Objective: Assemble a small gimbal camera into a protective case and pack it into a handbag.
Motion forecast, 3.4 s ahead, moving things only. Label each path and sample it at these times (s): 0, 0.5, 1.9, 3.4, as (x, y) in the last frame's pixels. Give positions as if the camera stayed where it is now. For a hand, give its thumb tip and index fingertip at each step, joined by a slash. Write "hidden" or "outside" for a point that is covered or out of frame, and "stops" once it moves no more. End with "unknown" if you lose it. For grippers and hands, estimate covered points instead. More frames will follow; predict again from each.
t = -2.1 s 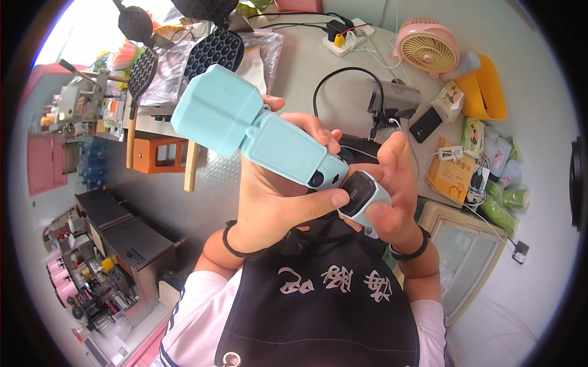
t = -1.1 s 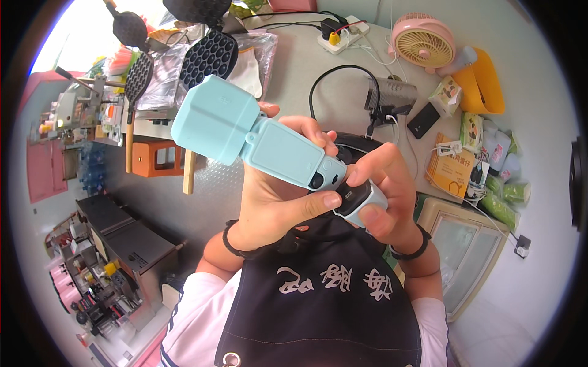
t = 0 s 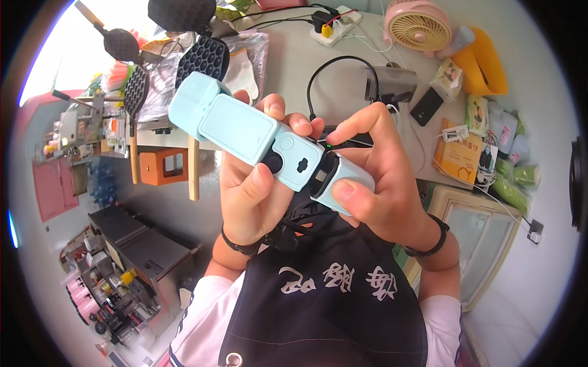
gimbal camera in light blue case: (243, 130) (239, 141) (256, 80) (245, 108)
small light blue base cover: (345, 183) (351, 184) (350, 160) (358, 184)
left hand: (262, 171)/(244, 80) (289, 187)/(238, 82) (318, 96)/(320, 78) (122, 115)/(277, 66)
right hand: (336, 187)/(338, 135) (340, 182)/(340, 137) (353, 138)/(350, 103) (355, 158)/(354, 114)

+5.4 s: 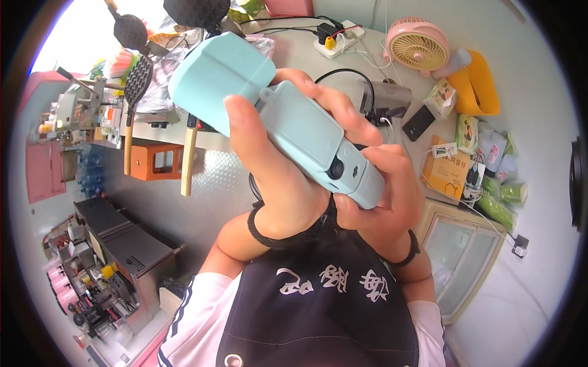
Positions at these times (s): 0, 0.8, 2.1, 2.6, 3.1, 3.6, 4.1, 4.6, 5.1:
gimbal camera in light blue case: (289, 119) (335, 102) (357, 63) (356, 55) (342, 65) (375, 49) (425, 80) (383, 89) (390, 84)
small light blue base cover: (369, 188) (362, 222) hidden (411, 206) (403, 229) (428, 230) (431, 250) (429, 229) (434, 252)
left hand: (196, 106)/(309, 85) (373, 61)/(388, 85) (379, 2)/(427, 35) outside/(422, 21) outside/(410, 12) outside/(439, 22) (256, 14)/(449, 27) outside/(414, 43) outside/(431, 49)
right hand: (338, 181)/(365, 150) (333, 251)/(374, 160) (379, 184)/(404, 173) (405, 197)/(408, 215) (376, 207)/(392, 230) (384, 193)/(391, 236) (390, 219)/(389, 264) (383, 238)/(451, 179) (418, 267)/(464, 195)

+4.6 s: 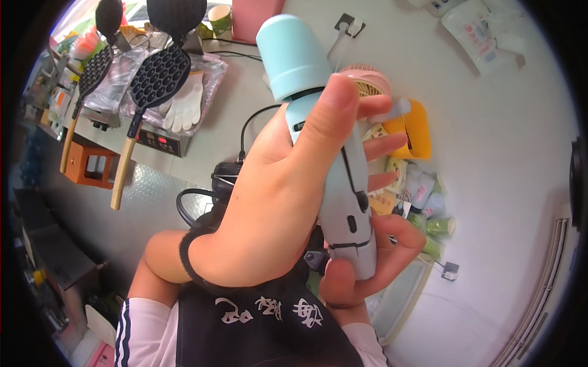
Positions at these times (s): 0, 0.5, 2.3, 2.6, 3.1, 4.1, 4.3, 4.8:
gimbal camera in light blue case: (326, 138) (333, 135) (196, 115) (222, 124) (246, 136) (265, 144) (265, 145) (251, 157)
small light blue base cover: (356, 261) (362, 280) (266, 222) (254, 246) (262, 255) (293, 279) (292, 282) (287, 260)
left hand: (330, 47)/(364, 100) (350, 61)/(377, 108) (124, 71)/(212, 71) (138, 84)/(242, 91) (196, 111)/(279, 123) (219, 34)/(262, 38) (218, 35)/(270, 45) (221, 115)/(289, 138)
right hand: (312, 268)/(377, 218) (348, 293)/(389, 231) (262, 222)/(249, 203) (237, 223)/(224, 193) (267, 224)/(235, 212) (297, 238)/(267, 244) (297, 241)/(266, 245) (277, 227)/(270, 226)

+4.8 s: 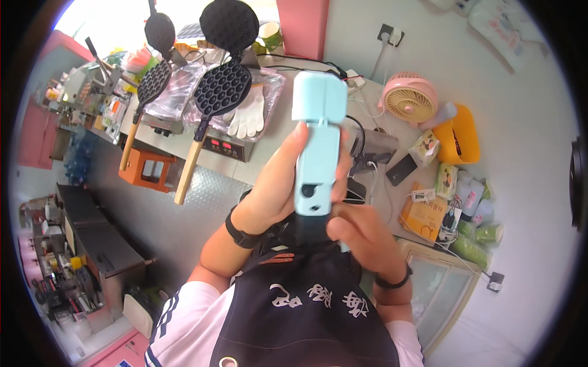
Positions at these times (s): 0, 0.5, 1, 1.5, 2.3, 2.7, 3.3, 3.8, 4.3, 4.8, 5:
gimbal camera in light blue case: (318, 151) (334, 227) (347, 229) (354, 241) (358, 210) (332, 173) (329, 161) (348, 158) (357, 155) (368, 146) (369, 144)
small light blue base cover: (345, 245) (388, 211) hidden hidden (403, 209) (345, 263) (343, 258) (350, 260) (355, 260) (358, 257) (360, 259)
left hand: (293, 117)/(348, 137) (347, 217)/(347, 233) (364, 221)/(359, 241) (376, 231)/(367, 253) (368, 186)/(374, 215) (313, 144)/(351, 152) (305, 127)/(347, 140) (329, 123)/(363, 134) (347, 120)/(377, 142) (362, 123)/(392, 161) (359, 124)/(391, 136)
right hand: (337, 214)/(331, 215) (359, 183)/(348, 182) (390, 180)/(379, 178) (413, 192)/(397, 177) (434, 174)/(399, 153) (339, 229)/(323, 230) (336, 225)/(313, 220) (352, 227)/(320, 228) (371, 229)/(328, 231) (380, 228)/(343, 193) (379, 235)/(339, 220)

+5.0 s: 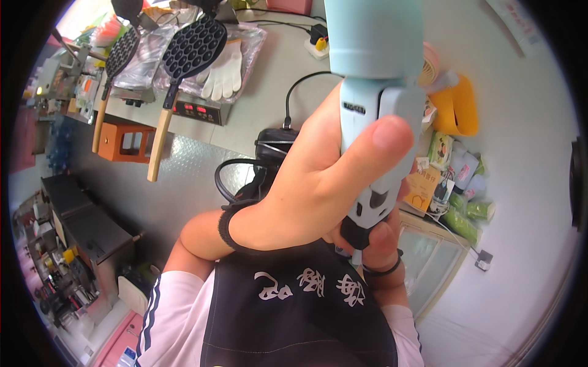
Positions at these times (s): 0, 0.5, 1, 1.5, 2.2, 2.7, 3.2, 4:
gimbal camera in light blue case: (379, 115) (388, 120) (393, 116) (402, 117) (389, 118) (369, 106) (331, 126) (351, 142)
small light blue base cover: (356, 258) (366, 261) (368, 253) (375, 257) (377, 235) (399, 222) (420, 208) (382, 179)
left hand: (387, 91)/(405, 106) (376, 171)/(401, 140) (386, 172)/(395, 118) (397, 152)/(413, 153) (407, 182)/(408, 126) (377, 157)/(408, 143) (320, 175)/(341, 134) (330, 180)/(330, 141)
right hand: (381, 232)/(332, 205) (391, 230)/(341, 167) (405, 221)/(352, 160) (415, 212)/(357, 155) (373, 225)/(407, 168) (352, 213)/(405, 164) (400, 193)/(406, 146) (352, 169)/(364, 109)

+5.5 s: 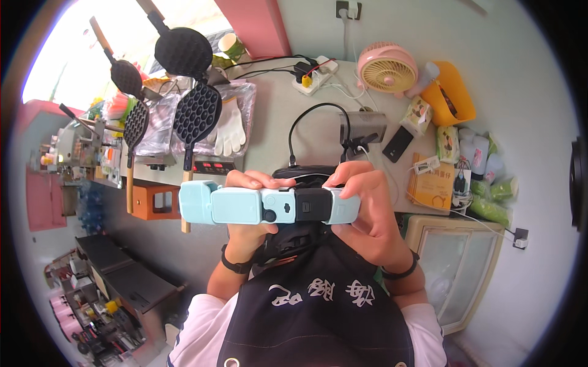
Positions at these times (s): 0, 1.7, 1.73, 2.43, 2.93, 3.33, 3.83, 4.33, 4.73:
gimbal camera in light blue case: (246, 205) (277, 210) (279, 209) (275, 175) (290, 161) (304, 150) (299, 152) (297, 142) (283, 149)
small light blue base cover: (344, 206) (340, 190) (342, 189) (336, 184) hidden hidden hidden hidden hidden
left hand: (278, 238)/(254, 184) (323, 217)/(288, 187) (324, 215)/(288, 186) (312, 200)/(295, 168) (308, 201)/(307, 153) (266, 143)/(280, 117) (248, 124)/(289, 116) (270, 133)/(294, 126) (287, 143)/(278, 126)
right hand: (338, 224)/(343, 191) (355, 192)/(348, 172) (357, 192)/(347, 172) (318, 191)/(315, 140) (305, 183)/(304, 139) (312, 170)/(321, 144) (289, 181)/(305, 158) (287, 174)/(300, 155) (279, 177)/(289, 151)

